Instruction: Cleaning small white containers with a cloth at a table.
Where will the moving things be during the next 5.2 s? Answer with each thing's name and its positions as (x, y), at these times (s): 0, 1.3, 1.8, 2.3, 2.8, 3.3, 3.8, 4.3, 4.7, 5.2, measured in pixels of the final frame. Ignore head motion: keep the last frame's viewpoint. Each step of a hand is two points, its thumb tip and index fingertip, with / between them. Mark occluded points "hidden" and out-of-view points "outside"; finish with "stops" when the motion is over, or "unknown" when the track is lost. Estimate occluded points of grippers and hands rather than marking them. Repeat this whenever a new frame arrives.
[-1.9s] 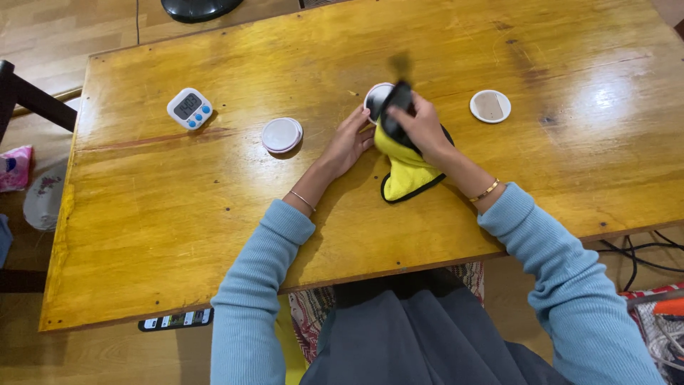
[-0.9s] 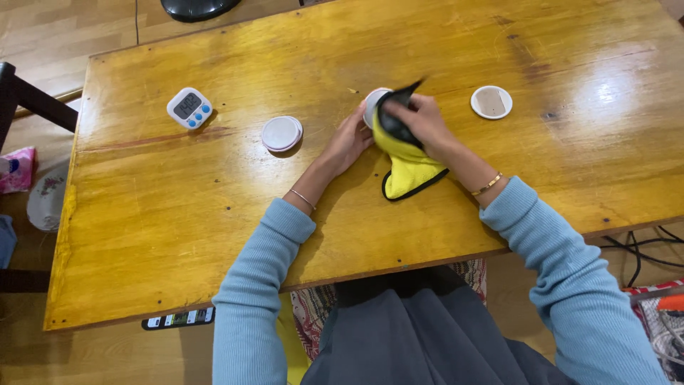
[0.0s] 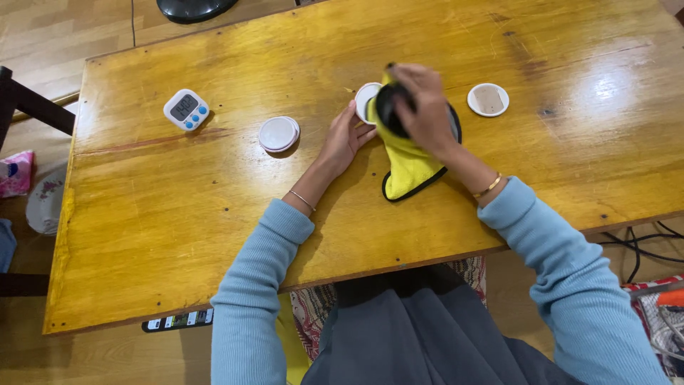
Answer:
yellow and grey cleaning cloth: (410, 141) (399, 142) (397, 145) (396, 138) (406, 125) (411, 118) (408, 125) stops
round white pocket mirror with pink back: (372, 103) (366, 94) (367, 98) (365, 97) (367, 96) (373, 98) (380, 101) (386, 103) (386, 104) (378, 106)
left hand: (352, 101)/(371, 99) (348, 100)/(363, 96) (349, 100)/(361, 93) (345, 98)/(362, 93) (351, 101)/(366, 94) (353, 100)/(369, 96) (354, 102)/(375, 103) (367, 112)/(375, 113) (367, 113)/(374, 109) (362, 107)/(371, 109)
right hand: (399, 95)/(400, 75) (380, 117)/(371, 100) (388, 127)/(365, 115) (391, 128)/(364, 116) (402, 109)/(366, 99) (404, 109)/(373, 92) (391, 108)/(388, 97) (405, 86)/(394, 89) (406, 87)/(394, 84) (395, 93)/(396, 98)

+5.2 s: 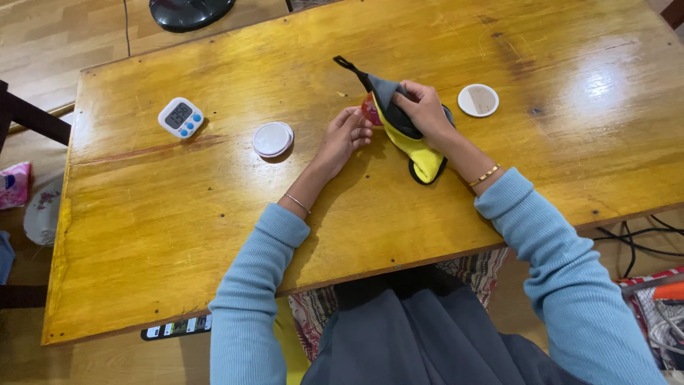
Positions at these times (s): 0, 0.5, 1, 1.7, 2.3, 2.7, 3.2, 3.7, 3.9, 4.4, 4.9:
yellow and grey cleaning cloth: (406, 127) (399, 126) (399, 128) (407, 127) (396, 117) (395, 114) (397, 119) (402, 120) (400, 118) stops
round white pocket mirror with pink back: (373, 109) (372, 98) (368, 103) (362, 110) (354, 102) (352, 102) (355, 110) (358, 118) (354, 103) stops
left hand: (357, 110)/(366, 112) (360, 120)/(361, 111) (354, 112)/(367, 106) (338, 99)/(371, 103) (316, 98)/(355, 96) (317, 99)/(354, 97) (320, 96)/(358, 99) (325, 97)/(358, 98) (324, 95)/(359, 98) (328, 96)/(360, 98) (322, 96)/(356, 99)
right hand: (390, 96)/(390, 100) (384, 110)/(381, 94) (379, 111)/(399, 85) (383, 115)/(384, 94) (362, 145)/(343, 120) (372, 138)/(344, 117) (387, 124)/(353, 105) (393, 127)/(360, 106) (386, 134)/(355, 112) (383, 138)/(349, 119) (380, 140)/(344, 119)

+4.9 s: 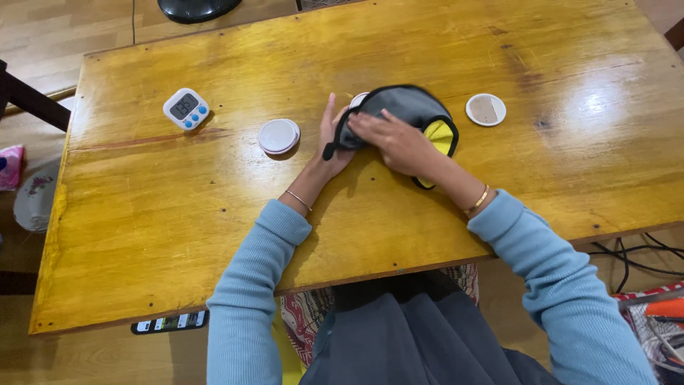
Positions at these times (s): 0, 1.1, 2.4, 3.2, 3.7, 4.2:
round white pocket mirror with pink back: (361, 105) (370, 114) (375, 117) (375, 118) (370, 114) (368, 113)
left hand: (330, 98)/(363, 101) (364, 117)/(375, 104) (338, 97)/(378, 100) (339, 99)/(376, 100) (333, 97)/(373, 95) (335, 96)/(372, 91)
right hand: (386, 144)/(351, 122) (376, 128)/(379, 94) (386, 116)/(387, 100) (377, 113)/(383, 96) (382, 125)/(385, 92) (378, 124)/(382, 103)

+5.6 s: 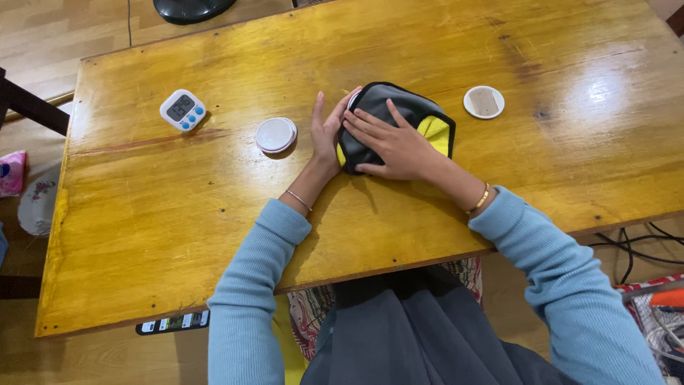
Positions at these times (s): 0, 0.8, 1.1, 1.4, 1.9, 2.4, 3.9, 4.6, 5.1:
yellow and grey cleaning cloth: (395, 126) (398, 121) (401, 121) (408, 125) (400, 121) (403, 122) (410, 116) (409, 107) (414, 118)
right hand: (360, 167)/(348, 117) (353, 163)/(350, 109) (353, 163)/(355, 112) (359, 157)/(369, 106) (353, 155)/(355, 104) (354, 157)/(356, 102) (359, 153)/(359, 100) (361, 148)/(352, 102) (363, 144)/(361, 94)

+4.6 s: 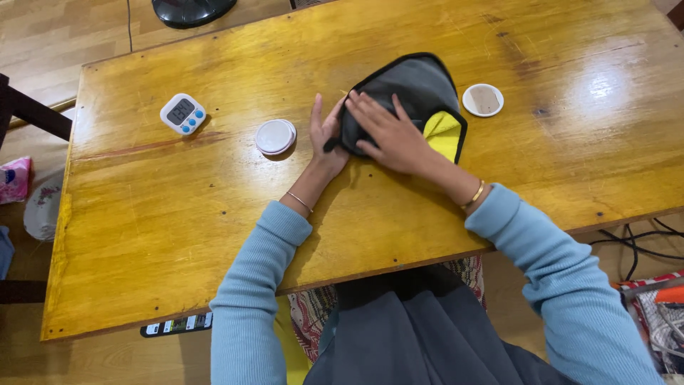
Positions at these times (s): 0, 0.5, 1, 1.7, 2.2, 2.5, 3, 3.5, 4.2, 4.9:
yellow and grey cleaning cloth: (406, 107) (411, 117) (416, 113) (410, 122) (410, 122) (406, 129) (413, 110) (397, 120) (398, 112) (387, 120)
round white pocket mirror with pink back: (357, 100) (356, 100) (363, 89) (375, 87) (357, 110) (361, 110) (360, 109) (356, 108) (351, 107) (357, 104)
left hand: (315, 100)/(354, 91) (312, 98)/(351, 89) (321, 97)/(356, 90) (342, 98)/(358, 92) (356, 112)/(355, 87) (348, 105)/(359, 88) (341, 102)/(356, 90) (335, 102)/(352, 94) (330, 98)/(353, 93) (325, 95)/(359, 92)
right hand: (359, 148)/(349, 103) (361, 145)/(358, 95) (382, 111)/(374, 86) (392, 96)/(386, 83) (380, 115)/(368, 98) (376, 109)/(379, 104) (420, 68)/(414, 67) (361, 150)/(349, 106) (366, 140)/(350, 100) (378, 137)/(352, 125)

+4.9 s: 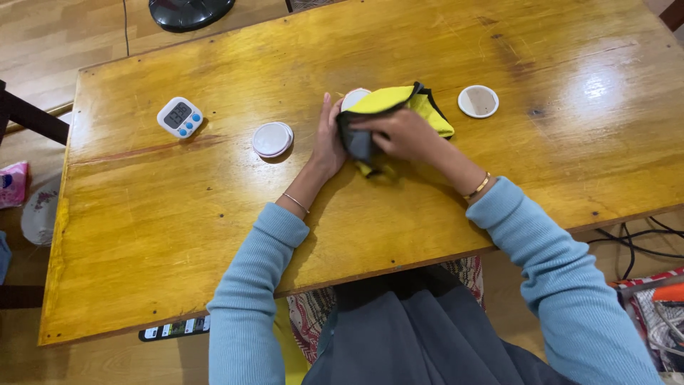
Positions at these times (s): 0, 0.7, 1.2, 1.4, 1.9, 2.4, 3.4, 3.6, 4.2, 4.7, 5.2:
yellow and grey cleaning cloth: (387, 120) (387, 117) (388, 116) (397, 109) (383, 113) (412, 94) (395, 108) (402, 101) (393, 111) (394, 112) (380, 121)
round white pocket mirror with pink back: (357, 104) (353, 103) (356, 103) (358, 104) (364, 108) (369, 112) (372, 113) (378, 114) (370, 115) (371, 115) hidden
left hand: (325, 95)/(359, 92) (323, 94)/(354, 90) (325, 94)/(356, 90) (331, 95)/(360, 89) (324, 97)/(359, 90) (338, 100)/(368, 94) (345, 103)/(375, 96) (353, 107)/(380, 97) (348, 107)/(375, 98) (351, 106)/(377, 97) (328, 99)/(357, 94)
right hand: (378, 136)/(352, 125) (375, 134)/(349, 113) (387, 136)/(361, 126) (388, 125)/(366, 104) (374, 135)/(352, 107) (403, 92)/(401, 84) (387, 120)/(383, 104) (389, 107)/(384, 93) (385, 124)/(386, 105) (386, 123)/(389, 104) (369, 140)/(349, 107)

